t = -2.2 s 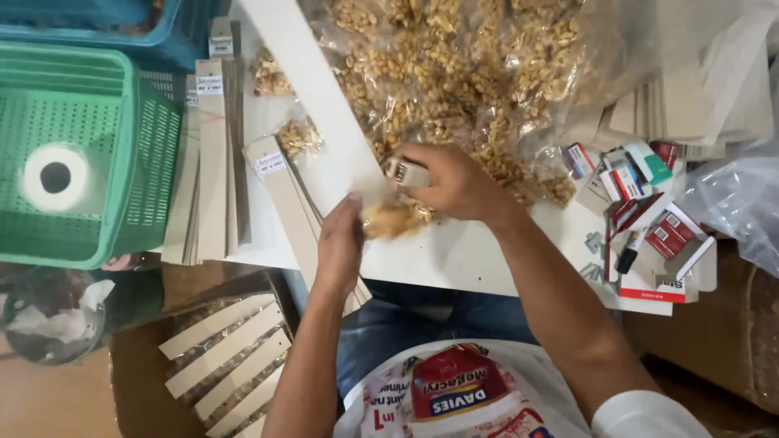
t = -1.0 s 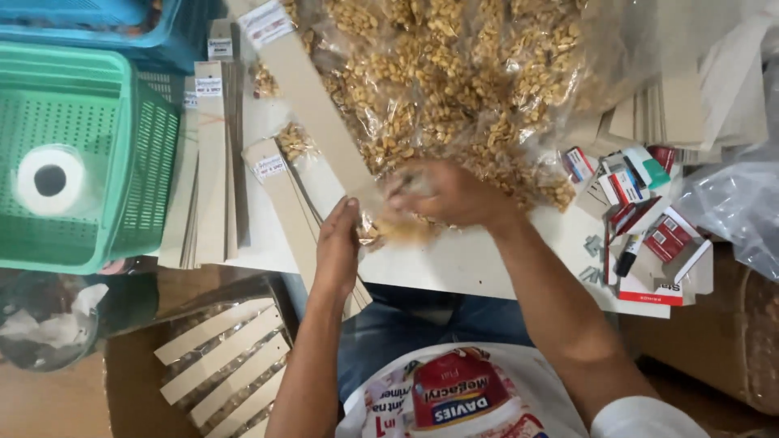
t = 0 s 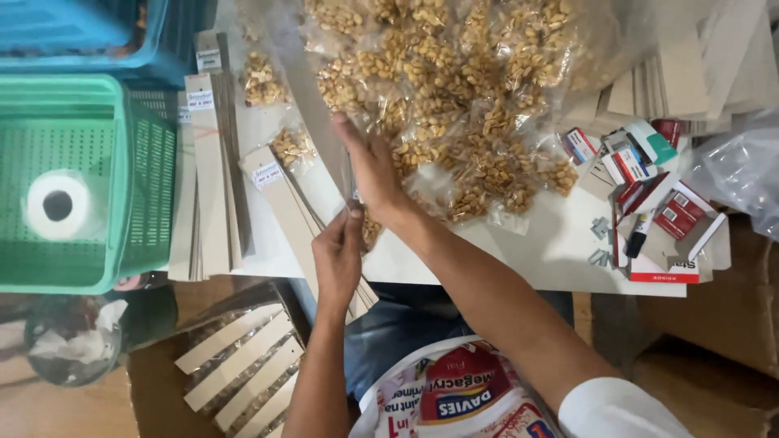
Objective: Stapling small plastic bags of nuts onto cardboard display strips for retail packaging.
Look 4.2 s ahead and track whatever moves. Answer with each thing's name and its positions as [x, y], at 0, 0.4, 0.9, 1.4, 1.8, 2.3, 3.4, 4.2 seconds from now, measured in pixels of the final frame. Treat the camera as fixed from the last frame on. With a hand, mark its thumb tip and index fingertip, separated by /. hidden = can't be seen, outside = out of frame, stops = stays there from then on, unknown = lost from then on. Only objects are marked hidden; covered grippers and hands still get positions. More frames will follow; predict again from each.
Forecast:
beige metal stapler: [357, 164] [354, 146] [379, 145] [382, 127] [353, 163] [352, 130] [354, 152] [368, 158]
labeled cardboard display strip: [310, 109] [289, 129] [259, 155] [288, 143] [293, 138] [318, 139] [320, 149] [322, 156]
small bag of nuts: [369, 232] [362, 231] [358, 246] [368, 239] [371, 241] [376, 234] [382, 242] [391, 254]
small bag of nuts: [369, 223] [363, 221] [355, 235] [363, 224] [366, 231] [373, 225] [378, 232] [382, 241]
left hand: [355, 215]/[368, 216] [340, 207]/[358, 210] [332, 220]/[336, 209] [329, 205]/[337, 195] [340, 203]/[357, 205] [348, 208]/[364, 205] [357, 208]/[372, 207] [307, 188]/[345, 177]
right hand: [338, 109]/[326, 123] [339, 147]/[346, 159] [369, 161]/[375, 135] [353, 153]/[357, 148] [341, 180]/[343, 155] [323, 125]/[338, 137] [308, 104]/[328, 124] [362, 174]/[362, 155]

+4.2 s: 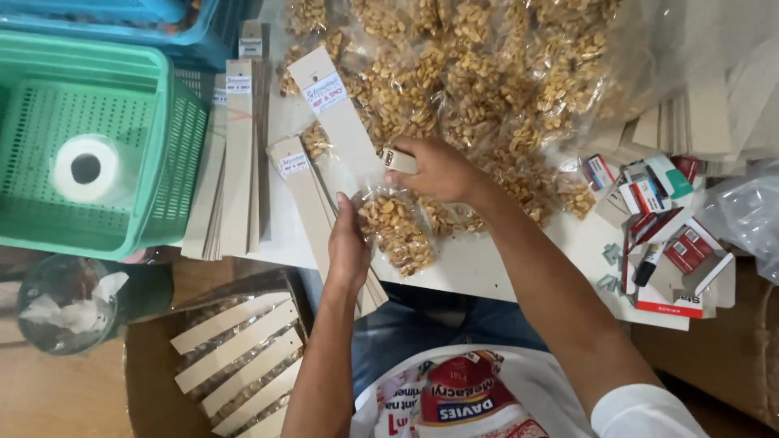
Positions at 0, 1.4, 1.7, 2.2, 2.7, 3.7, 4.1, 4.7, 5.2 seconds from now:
beige metal stapler: [399, 161] [393, 168] [388, 139] [419, 166] [507, 181] [430, 140] [457, 129] [464, 134] [490, 122]
labeled cardboard display strip: [357, 152] [364, 167] [357, 175] [348, 187] [439, 188] [392, 178] [415, 173] [411, 175] [419, 178]
small bag of nuts: [411, 255] [415, 264] [413, 269] [421, 267] [486, 291] [461, 270] [458, 269] [447, 272] [448, 272]
small bag of nuts: [404, 242] [407, 251] [405, 255] [438, 267] [471, 279] [449, 258] stops
small bag of nuts: [387, 215] [394, 229] [394, 232] [424, 248] [454, 264] [434, 237] stops
left hand: [340, 182]/[373, 176] [341, 187]/[367, 180] [367, 194]/[387, 202] [365, 214]/[377, 219] [437, 225]/[447, 232] [403, 222]/[411, 218] [425, 201]/[442, 205] [413, 201]/[414, 227] [418, 205]/[425, 188]
right hand: [391, 174]/[392, 157] [385, 189]/[384, 163] [356, 154]/[367, 146] [381, 187]/[431, 110] [615, 158]/[553, 145] [529, 215]/[532, 202] [439, 202]/[439, 195] [485, 66]/[497, 38] [456, 132]/[456, 121]

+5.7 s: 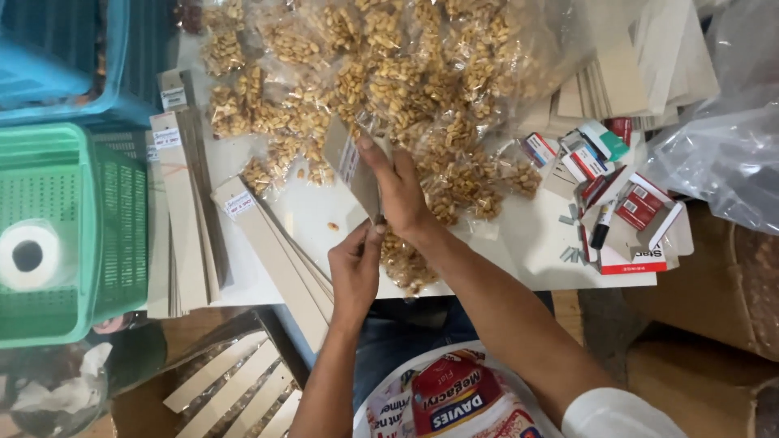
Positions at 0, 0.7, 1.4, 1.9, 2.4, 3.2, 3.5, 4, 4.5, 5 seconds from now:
beige metal stapler: [377, 152] [386, 177] [345, 158] [372, 139] [327, 141] [395, 83] [372, 106] [347, 121] [309, 144] [370, 188]
labeled cardboard display strip: [370, 198] [337, 195] [349, 209] [313, 216] [329, 214] [327, 226] [331, 220] [322, 231] [335, 231] [283, 272]
small bag of nuts: [414, 275] [404, 278] [407, 283] [395, 288] [397, 295] [400, 298] [401, 296] [388, 304] [387, 300] hidden
small bag of nuts: [407, 264] [392, 264] [395, 271] [382, 275] [385, 281] [386, 284] [387, 282] [375, 290] [377, 287] hidden
small bag of nuts: [398, 253] [374, 244] [380, 256] [364, 259] [371, 264] [370, 268] [373, 266] [362, 276] [364, 271] hidden
small bag of nuts: hidden [383, 209] [364, 240] [333, 235] [356, 241] [350, 248] [353, 243] [338, 258] [352, 253] hidden
small bag of nuts: hidden hidden hidden [342, 203] [343, 219] [332, 223] [336, 219] [322, 241] [342, 240] hidden
small bag of nuts: hidden hidden hidden hidden hidden hidden [352, 83] [313, 220] [333, 225] [324, 303]
left hand: [378, 232]/[387, 236] [326, 211]/[331, 199] [344, 223]/[356, 221] [300, 220]/[299, 206] [309, 216]/[329, 217] [296, 213]/[302, 242] [299, 211]/[303, 202] [292, 202]/[312, 217] [303, 209]/[325, 210] [277, 285]/[297, 302]
right hand: [349, 140]/[346, 170] [374, 204]/[372, 194] [318, 135]/[310, 155] [339, 183]/[343, 170] [300, 160]/[310, 148] [391, 85]/[399, 67] [365, 92]/[363, 85] [315, 231]/[323, 231] [274, 134]/[280, 153] [355, 200]/[367, 183]

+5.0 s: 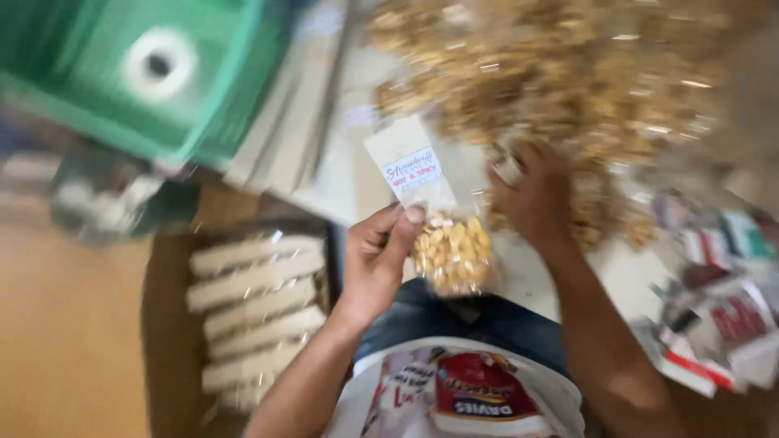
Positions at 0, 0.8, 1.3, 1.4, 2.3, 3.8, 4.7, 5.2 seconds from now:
beige metal stapler: [508, 164] [505, 189] [491, 197] [494, 194] [512, 178] [445, 172] [420, 187] [383, 194]
labeled cardboard display strip: [428, 201] [272, 400] hidden hidden hidden hidden hidden hidden
loose peanut: hidden [432, 180] [432, 180] [432, 180] hidden hidden [381, 185] hidden
left hand: [417, 210]/[426, 235] [314, 423]/[299, 388] [310, 304]/[311, 295] [344, 268]/[340, 252] [432, 127]/[441, 120] [424, 178]/[424, 170] [355, 155]/[377, 157] [363, 162]/[375, 162]
right hand: [486, 168]/[508, 159] [504, 194]/[495, 180] [494, 203]/[498, 181] [506, 203]/[501, 179] [518, 178]/[521, 160] [439, 179]/[439, 160] [437, 191]/[425, 177] [389, 194]/[381, 172]

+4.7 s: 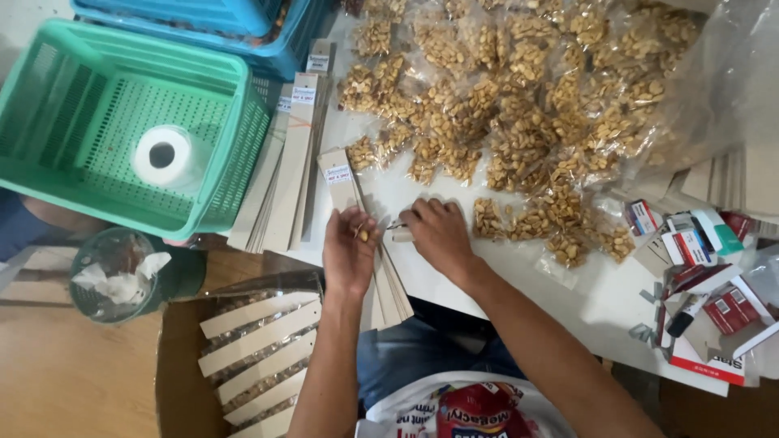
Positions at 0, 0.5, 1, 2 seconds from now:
beige metal stapler: [402, 230] [364, 243] [473, 223] [448, 174]
left hand: [336, 210]/[356, 209] [344, 215]/[355, 214] [328, 224]/[330, 227] [304, 229]/[318, 219]
right hand: [418, 231]/[405, 219] [370, 242]/[359, 223] [484, 215]/[473, 210] [449, 166]/[448, 161]

